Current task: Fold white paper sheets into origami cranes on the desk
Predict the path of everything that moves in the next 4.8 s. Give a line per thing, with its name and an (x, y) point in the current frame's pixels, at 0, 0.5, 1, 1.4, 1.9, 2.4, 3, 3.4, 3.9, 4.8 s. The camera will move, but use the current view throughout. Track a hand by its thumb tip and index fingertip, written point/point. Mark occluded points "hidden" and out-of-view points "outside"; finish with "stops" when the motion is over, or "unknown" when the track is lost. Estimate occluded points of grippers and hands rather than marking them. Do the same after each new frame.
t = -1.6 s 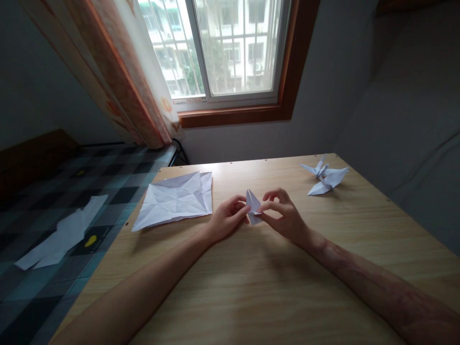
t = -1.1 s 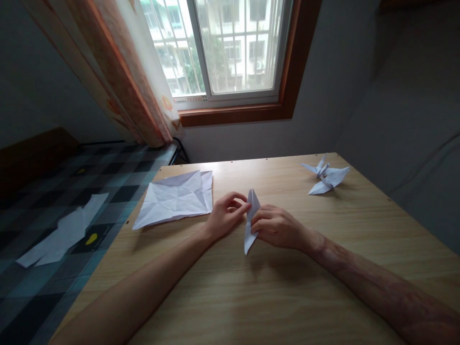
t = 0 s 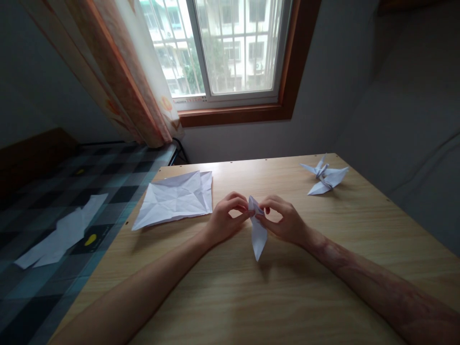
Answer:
partly folded white origami paper: (257, 224) (255, 223) (252, 213) (252, 207) (249, 219) (250, 215) (252, 208) (256, 220) (254, 206) (254, 205)
left hand: (255, 213)/(252, 213) (255, 212)/(249, 215) (245, 200)/(237, 201) (247, 199)/(239, 205) (257, 216)/(253, 212) (250, 205)/(247, 202) (253, 218)/(254, 198) (258, 218)/(253, 212) (256, 223)/(252, 196) (255, 213)/(251, 211)

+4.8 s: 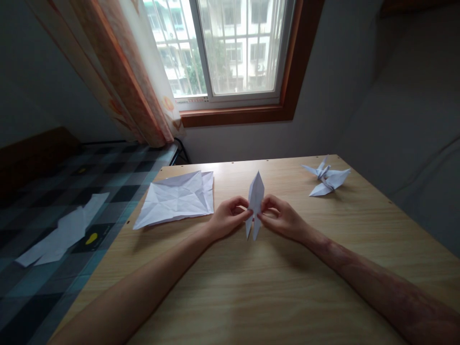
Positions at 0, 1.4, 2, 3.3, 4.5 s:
partly folded white origami paper: (255, 205) (254, 214) (256, 211) (254, 223) (256, 213)
left hand: (256, 213)/(252, 212) (253, 215)/(247, 213) (253, 211)/(243, 213) (256, 225)/(242, 220) (253, 205)/(247, 207)
right hand: (258, 214)/(262, 213) (261, 210)/(264, 208) (260, 205)/(264, 193) (262, 218)/(263, 215) (263, 204)/(259, 207)

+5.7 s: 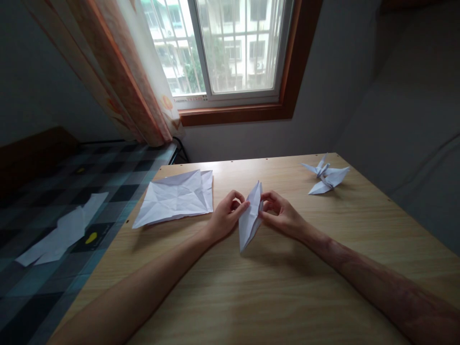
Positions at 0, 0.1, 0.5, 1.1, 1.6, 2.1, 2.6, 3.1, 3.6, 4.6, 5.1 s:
left hand: (251, 203)/(244, 206) (254, 207)/(246, 207) (253, 217)/(252, 196) (256, 213)/(254, 205) (249, 200)/(246, 197) (252, 204)/(250, 188) (257, 210)/(253, 214) (258, 217)/(256, 206) (252, 207)/(251, 204) (248, 199)/(251, 209) (257, 214)/(245, 211)
right hand: (256, 214)/(257, 203) (255, 214)/(258, 204) (257, 213)/(262, 201) (259, 209)/(263, 193) (261, 220)/(254, 198) (259, 209)/(259, 210) (260, 206)/(259, 208) (259, 209)/(257, 214) (263, 214)/(252, 208) (263, 205)/(257, 199) (256, 211)/(258, 206)

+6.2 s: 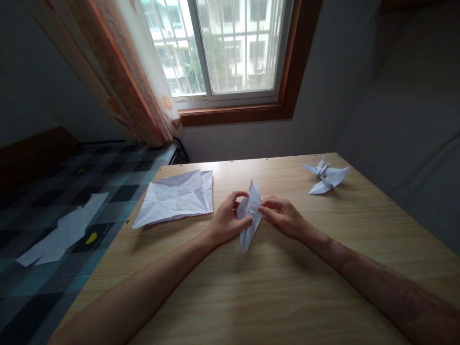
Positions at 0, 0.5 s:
right hand: (258, 209)/(257, 214) (263, 211)/(256, 198)

